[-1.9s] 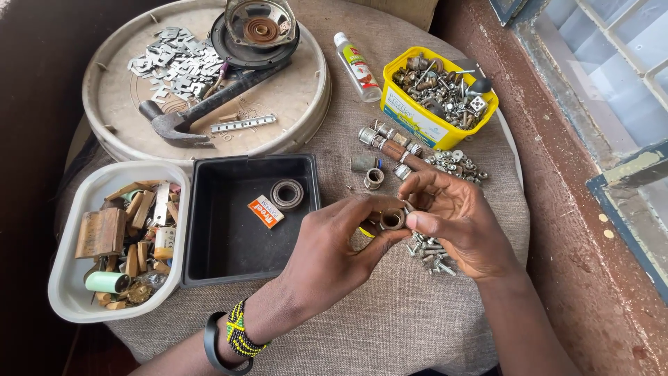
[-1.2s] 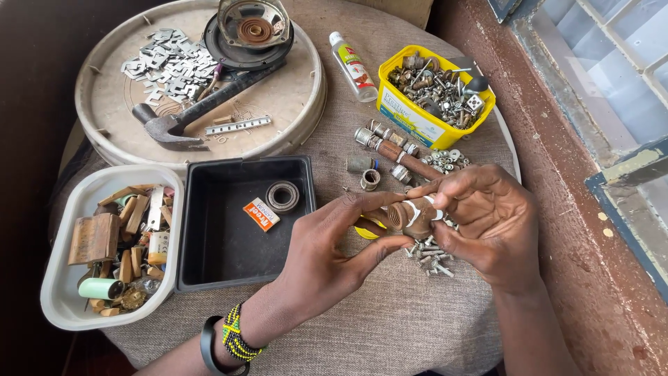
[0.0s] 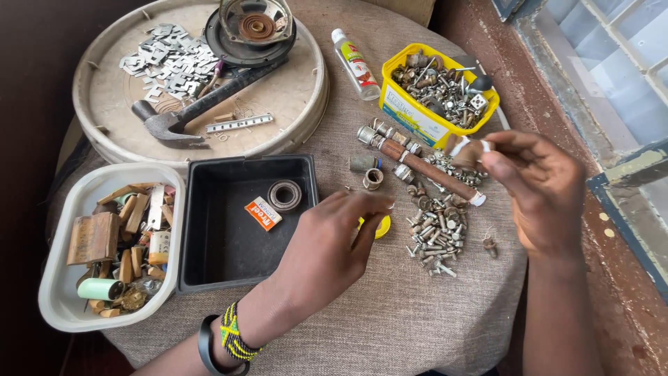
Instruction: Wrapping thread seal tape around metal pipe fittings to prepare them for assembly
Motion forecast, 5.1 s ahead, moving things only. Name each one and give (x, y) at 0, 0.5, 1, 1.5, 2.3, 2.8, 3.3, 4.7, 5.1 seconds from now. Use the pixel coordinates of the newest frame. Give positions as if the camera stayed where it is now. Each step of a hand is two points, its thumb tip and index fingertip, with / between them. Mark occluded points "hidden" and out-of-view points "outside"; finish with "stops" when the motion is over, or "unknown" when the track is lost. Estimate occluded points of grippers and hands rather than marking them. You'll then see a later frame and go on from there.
rusty brown pipe elbow with white tape: (468, 151) (394, 155) (395, 169) stops
grey metal fitting with blue tip: (364, 164) (364, 164) (364, 164) (362, 165) (384, 132) (359, 142) (368, 155) stops
short silver threaded pipe nipple: (373, 179) (373, 179) (373, 179) (373, 179) (373, 179) (373, 179) (372, 179) (341, 228) (341, 228)
yellow spool of thread seal tape: (377, 225) (377, 225) (377, 225) (377, 225) (377, 225) (377, 225) (377, 225) (391, 204) (395, 197)
left hand: (380, 219)/(388, 208) (348, 245)/(367, 242) (344, 240)/(367, 235) (353, 248)/(371, 242) (362, 250)/(371, 238) (367, 246)/(377, 237) (363, 242)/(374, 234) (346, 187)/(341, 173) (384, 241)/(375, 184)
right hand: (485, 163)/(491, 139) (395, 152)/(393, 136) (408, 174)/(404, 143) (380, 192)/(375, 161) (395, 136)/(380, 108) (363, 146)/(362, 126) (373, 192)/(364, 173) (413, 209)/(401, 190) (423, 199)/(410, 175)

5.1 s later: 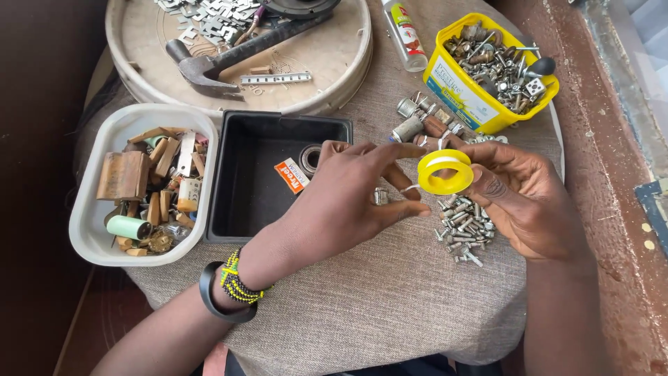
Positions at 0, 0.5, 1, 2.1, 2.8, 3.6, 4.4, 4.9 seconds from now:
short silver threaded pipe nipple: (381, 196) (381, 196) hidden hidden (425, 179) (434, 165) (434, 156) (423, 166)
yellow spool of thread seal tape: (445, 172) (431, 199) (426, 198) (420, 198) (430, 203) (428, 196) (430, 204) (421, 210)
left hand: (428, 216)/(427, 155) (380, 182)/(366, 185) (382, 194)/(371, 202) (397, 204)/(398, 184) (418, 182)/(416, 176) (423, 171)/(421, 163) (418, 162)/(414, 164) (413, 167)/(421, 162)
right hand: (471, 180)/(458, 153) (449, 199)/(429, 188) (430, 201)/(422, 187) (424, 200)/(420, 189) (432, 195)/(432, 181) (437, 181)/(447, 183) (442, 192)/(446, 183) (428, 189)/(427, 192)

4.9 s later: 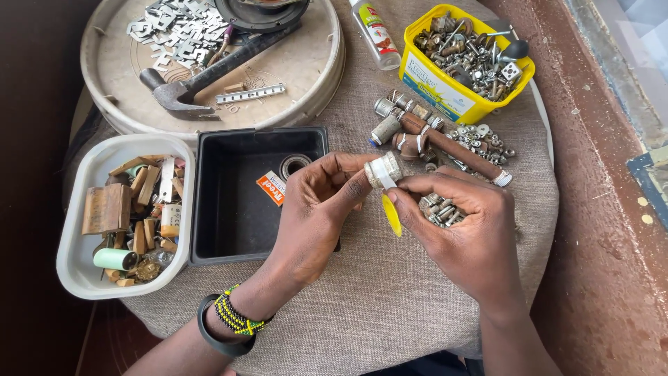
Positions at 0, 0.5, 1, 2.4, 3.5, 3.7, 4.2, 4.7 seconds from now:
short silver threaded pipe nipple: (383, 171) (390, 183) (396, 182) (357, 162) (368, 181) (370, 182) (374, 187) (376, 189)
yellow spool of thread seal tape: (391, 214) (394, 215) hidden (374, 210) stops
left hand: (375, 173)/(386, 165) (380, 180)/(393, 174) (406, 199)/(394, 171) (353, 160)/(383, 151) (355, 163)/(346, 177) (358, 163)/(347, 177) (367, 172)/(356, 187) (373, 177)/(360, 190)
right hand: (393, 193)/(393, 195) (401, 187)/(402, 195) (416, 183)/(412, 179) (397, 176)/(388, 151) (379, 206)/(374, 205) (379, 200)/(358, 201) (356, 234)/(356, 220) (390, 189)/(385, 187)

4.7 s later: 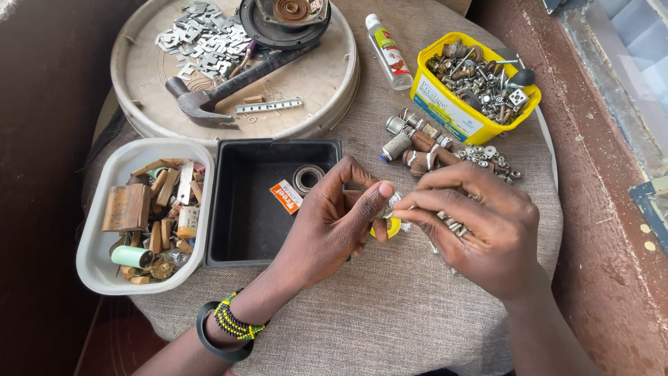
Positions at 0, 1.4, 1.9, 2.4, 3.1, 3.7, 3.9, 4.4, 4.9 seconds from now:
short silver threaded pipe nipple: (390, 202) (416, 214) (413, 201) (463, 147) (516, 77) (406, 103) (390, 84) (391, 100) (391, 100)
yellow spool of thread seal tape: (386, 226) (386, 226) (386, 226) (390, 219) (393, 227) (394, 232) (394, 231) (400, 220) (445, 206)
left hand: (389, 190)/(375, 202) (412, 223)/(408, 209) (394, 209)/(407, 193) (389, 240)/(390, 221) (415, 238)/(404, 228) (412, 251)/(403, 227) (412, 250)/(397, 229) (422, 238)/(402, 197) (410, 287)/(416, 213)
right hand: (404, 202)/(400, 200) (427, 221)/(411, 166) (421, 224)/(419, 188) (465, 171)/(476, 128) (522, 97)/(524, 67) (413, 110)/(409, 94) (393, 88)/(388, 72) (413, 199)/(394, 159) (457, 234)/(455, 191)

